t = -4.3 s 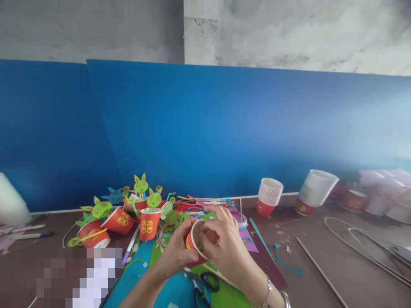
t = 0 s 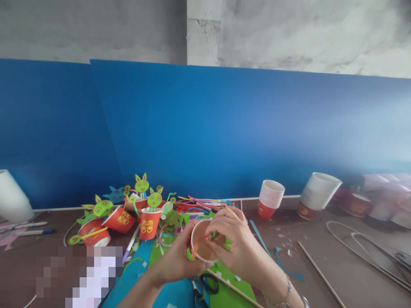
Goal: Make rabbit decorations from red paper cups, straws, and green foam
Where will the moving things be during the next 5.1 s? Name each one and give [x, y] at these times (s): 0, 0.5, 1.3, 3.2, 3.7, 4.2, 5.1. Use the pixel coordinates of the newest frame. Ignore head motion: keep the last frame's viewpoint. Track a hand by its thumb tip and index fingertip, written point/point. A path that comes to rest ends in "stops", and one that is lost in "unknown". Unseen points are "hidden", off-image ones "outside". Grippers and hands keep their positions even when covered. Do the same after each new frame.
red paper cup: [205, 241] [202, 247] [202, 245] [203, 253] [195, 234] [189, 217] [201, 232]
green bendy straw: [212, 236] [187, 222] hidden hidden hidden [183, 194] [193, 207]
orange bendy straw: [211, 244] [216, 246] [224, 250] [204, 253] [209, 244] [202, 240] [212, 228]
left hand: [211, 263]/[211, 228] [210, 270]/[211, 229] [210, 266]/[211, 229] [207, 277]/[215, 256] unknown
right hand: [211, 239]/[206, 238] [208, 232]/[198, 231] [216, 246]/[218, 262] [202, 253]/[199, 258] [196, 236]/[189, 245] [195, 254]/[198, 213] [203, 233]/[202, 240]

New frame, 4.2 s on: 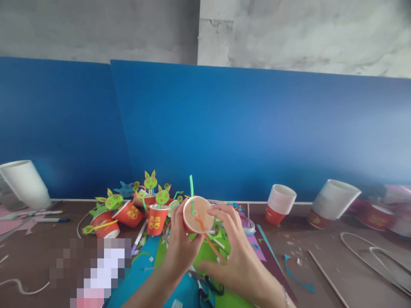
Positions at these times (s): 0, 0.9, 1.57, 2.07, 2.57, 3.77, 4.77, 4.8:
red paper cup: [197, 216] [209, 232] [199, 220] [206, 227] [205, 229] [207, 234] [212, 241] [212, 241]
green bendy straw: [192, 193] [201, 207] [188, 201] [201, 204] [202, 206] [212, 222] [219, 247] [219, 247]
orange bendy straw: [209, 240] [220, 230] [205, 227] [210, 239] [210, 244] [202, 259] [192, 213] [192, 213]
left hand: [201, 226]/[188, 201] [206, 235]/[202, 215] [202, 228]/[191, 208] [202, 242]/[203, 212] [200, 244]/[203, 215] [212, 255]/[212, 217] [220, 269]/[216, 227] [220, 270]/[216, 227]
right hand: [204, 254]/[208, 213] [211, 233]/[210, 240] [214, 237]/[212, 236] [226, 250]/[216, 262] [225, 245]/[229, 259] [223, 227]/[217, 212] [220, 229]/[220, 233] [220, 229]/[220, 232]

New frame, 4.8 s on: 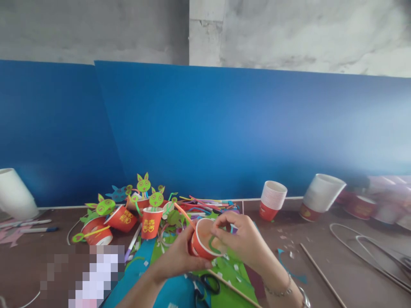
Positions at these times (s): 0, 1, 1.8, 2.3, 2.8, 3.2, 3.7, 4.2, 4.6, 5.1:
red paper cup: [206, 240] [206, 236] [186, 227] [198, 229] [200, 229] [202, 230] [200, 231] [197, 226] [202, 232] [199, 226]
green bendy straw: [213, 246] [213, 234] [209, 216] [218, 221] [212, 224] [208, 227] [203, 227] [206, 226] [212, 232] [208, 223]
orange bendy straw: [185, 214] [185, 226] [168, 229] [174, 228] [177, 225] [179, 222] [178, 221] [176, 220] [180, 219] [177, 220]
left hand: [213, 269]/[210, 226] [219, 254]/[206, 220] [204, 231]/[192, 207] [209, 239]/[197, 211] unknown
right hand: [213, 228]/[213, 231] [211, 221]/[210, 221] [211, 211]/[205, 216] [223, 212]/[229, 191] [212, 235]/[207, 240] [219, 228]/[210, 210] [222, 248]/[212, 238] [225, 231]/[214, 217] [210, 221]/[206, 225] [218, 218]/[213, 209]

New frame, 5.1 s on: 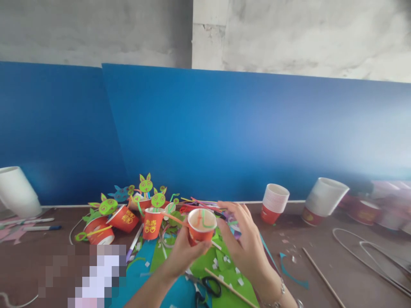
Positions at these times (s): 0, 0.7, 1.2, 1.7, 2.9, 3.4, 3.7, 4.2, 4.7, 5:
red paper cup: [201, 228] [190, 221] [192, 223] [201, 240] [206, 274] [211, 239] [208, 259] [210, 251] [208, 276] [208, 279]
green bendy straw: [210, 225] [209, 204] [212, 210] [217, 219] [209, 247] [213, 227] [210, 232] [218, 228] [210, 261] [210, 264]
orange bendy straw: [179, 221] [167, 210] [173, 218] [180, 220] [201, 248] [201, 224] [202, 229] [201, 229] [201, 264] [200, 266]
left hand: [210, 241]/[204, 216] [195, 220]/[192, 215] [196, 220]/[195, 213] [205, 253]/[207, 225] [203, 245]/[194, 258] [199, 220]/[202, 221] [203, 224]/[203, 232] [202, 228]/[199, 238] [203, 257]/[202, 261] [202, 261]/[202, 267]
right hand: [221, 219]/[216, 211] [190, 251]/[191, 265] [212, 223]/[208, 217] [217, 223]/[222, 241] [208, 238]/[221, 264] [216, 221]/[212, 231] [213, 227]/[209, 237] [220, 226]/[218, 232] [218, 258]/[218, 271] [218, 262]/[218, 275]

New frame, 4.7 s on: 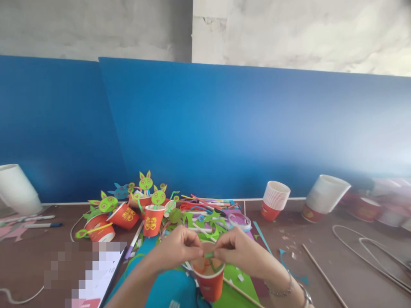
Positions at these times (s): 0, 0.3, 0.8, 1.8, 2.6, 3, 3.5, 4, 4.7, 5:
red paper cup: [209, 273] [208, 276] [217, 254] [209, 241] [199, 226] [203, 228] [194, 222] [204, 231] [209, 237] [208, 234]
green bendy straw: [211, 258] [210, 261] [222, 222] [224, 226] [220, 208] [223, 217] [215, 204] [229, 228] [223, 253] [227, 240]
orange bendy straw: [201, 261] [201, 264] [202, 237] [196, 227] [181, 208] [183, 211] [170, 210] [180, 213] [186, 225] [181, 221]
left hand: [204, 254]/[202, 259] [202, 258]/[202, 264] [196, 230]/[194, 198] [214, 259]/[215, 223] [205, 226]/[192, 200] [211, 236]/[203, 208] [204, 225]/[200, 207] [212, 248]/[208, 217] [218, 261]/[218, 228] [217, 259]/[213, 219]
right hand: [218, 255]/[219, 268] [218, 259]/[218, 272] [226, 212]/[225, 223] [219, 222]/[214, 221] [241, 202]/[232, 199] [227, 212]/[219, 215] [200, 247]/[202, 263] [213, 233]/[211, 235] [215, 228]/[218, 238] [228, 212]/[218, 213]

